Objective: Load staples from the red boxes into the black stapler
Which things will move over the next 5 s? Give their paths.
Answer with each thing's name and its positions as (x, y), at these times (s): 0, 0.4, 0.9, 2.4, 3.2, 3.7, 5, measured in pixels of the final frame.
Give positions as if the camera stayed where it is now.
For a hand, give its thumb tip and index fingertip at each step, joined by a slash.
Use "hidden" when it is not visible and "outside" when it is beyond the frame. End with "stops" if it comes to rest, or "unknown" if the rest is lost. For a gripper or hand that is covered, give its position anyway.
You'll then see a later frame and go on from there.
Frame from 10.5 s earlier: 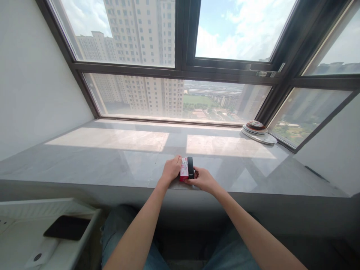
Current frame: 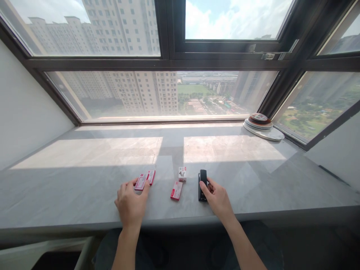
red staple box: (176, 191) (176, 191) (188, 199) (191, 199) (181, 201) (181, 201) (188, 206)
red staple box: (141, 181) (138, 195) stops
left hand: (146, 183)/(140, 181) (170, 188)/(167, 181) (187, 204)/(185, 193) (182, 207)/(182, 199) (179, 207)/(180, 197) (177, 207)/(179, 200) (185, 213)/(185, 207)
right hand: (203, 183)/(202, 185) (199, 187)/(205, 178) (208, 187)/(206, 180) (199, 192)/(203, 200) (182, 187)/(183, 190) (182, 203)/(182, 206) (193, 208)/(194, 212)

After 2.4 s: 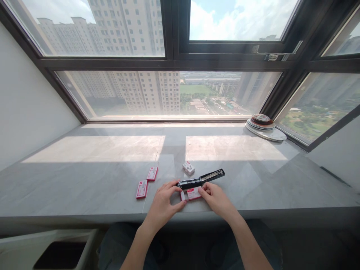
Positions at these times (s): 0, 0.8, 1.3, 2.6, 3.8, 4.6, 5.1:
red staple box: (192, 194) (183, 195) (183, 195) (190, 200) (192, 198) stops
left hand: (183, 201)/(184, 193) (181, 201)/(182, 191) (179, 201)/(181, 194) (187, 207)/(187, 201) (189, 206)/(188, 198) (183, 207)/(184, 199) (189, 205)/(185, 196)
right hand: (200, 188)/(204, 195) (185, 182)/(185, 185) (184, 197)/(184, 200) (194, 202)/(195, 205) (199, 203)/(196, 193) stops

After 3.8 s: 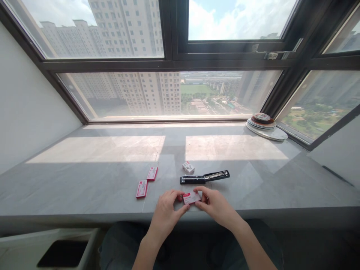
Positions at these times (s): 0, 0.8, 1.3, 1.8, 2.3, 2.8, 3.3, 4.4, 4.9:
black stapler: (204, 178) (204, 178) (204, 178) (205, 179) (189, 178) (190, 179) (205, 185) (161, 181) (145, 174)
red staple box: (191, 197) (192, 198) (192, 197) (195, 197) (195, 197) (151, 190) (158, 187) hidden hidden
red staple box: (152, 173) (152, 173) (152, 173) (152, 173) (152, 173) (152, 173) (157, 171) (148, 173) (134, 166)
small white staple box: (188, 167) (188, 167) (188, 167) (188, 167) (188, 167) (188, 167) (188, 167) (155, 175) (139, 167)
left hand: (188, 205)/(187, 197) (182, 206)/(183, 198) (187, 204)/(184, 196) (191, 191)/(190, 182) (197, 196)/(193, 191) (156, 187)/(152, 189) (164, 185)/(161, 170) (155, 184)/(155, 176) (138, 175)/(139, 170)
right hand: (198, 203)/(195, 192) (200, 202)/(197, 193) (199, 203)/(196, 193) (221, 179)/(219, 170) (189, 181)/(191, 176) (190, 182)/(193, 178) (204, 181)/(207, 181) (161, 181)/(163, 181) (143, 174)/(147, 172)

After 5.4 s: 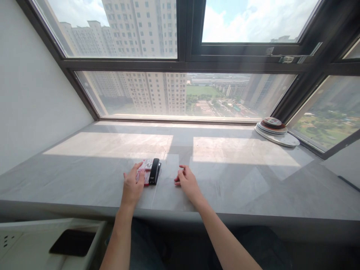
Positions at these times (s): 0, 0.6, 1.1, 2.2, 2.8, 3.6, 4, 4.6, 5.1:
black stapler: (155, 171) (155, 171) (155, 171) (155, 171) (155, 171) (155, 171) (155, 171) (155, 171) (166, 167)
left hand: (143, 171)/(144, 164) (191, 185)/(191, 171) (191, 185)/(190, 171) unknown
right hand: (180, 170)/(179, 167) (202, 186)/(202, 173) (199, 187)/(202, 173) (197, 188)/(201, 173) unknown

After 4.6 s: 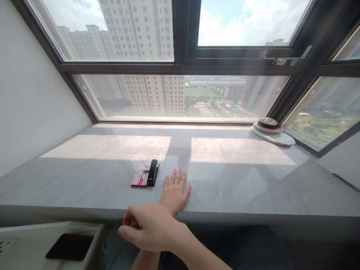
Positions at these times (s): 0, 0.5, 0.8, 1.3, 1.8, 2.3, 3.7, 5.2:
black stapler: (153, 173) (164, 168) (186, 174) (198, 172) (199, 172) stops
red staple box: (144, 179) (144, 179) (144, 179) (144, 179) (147, 179) (191, 191) (199, 189) (195, 190)
left hand: (189, 187)/(188, 174) (184, 205)/(187, 192) (185, 191)/(185, 180) (186, 189)/(185, 177) (152, 187)/(147, 179) (190, 197)/(191, 186) (190, 195)/(191, 183) (183, 184)/(182, 179)
right hand: (128, 219)/(134, 214) (165, 172)/(161, 163) (184, 175)/(182, 167) (215, 161)/(209, 161) (225, 180)/(223, 178) (195, 187)/(198, 195) (211, 194)/(207, 185) (192, 179)/(192, 180)

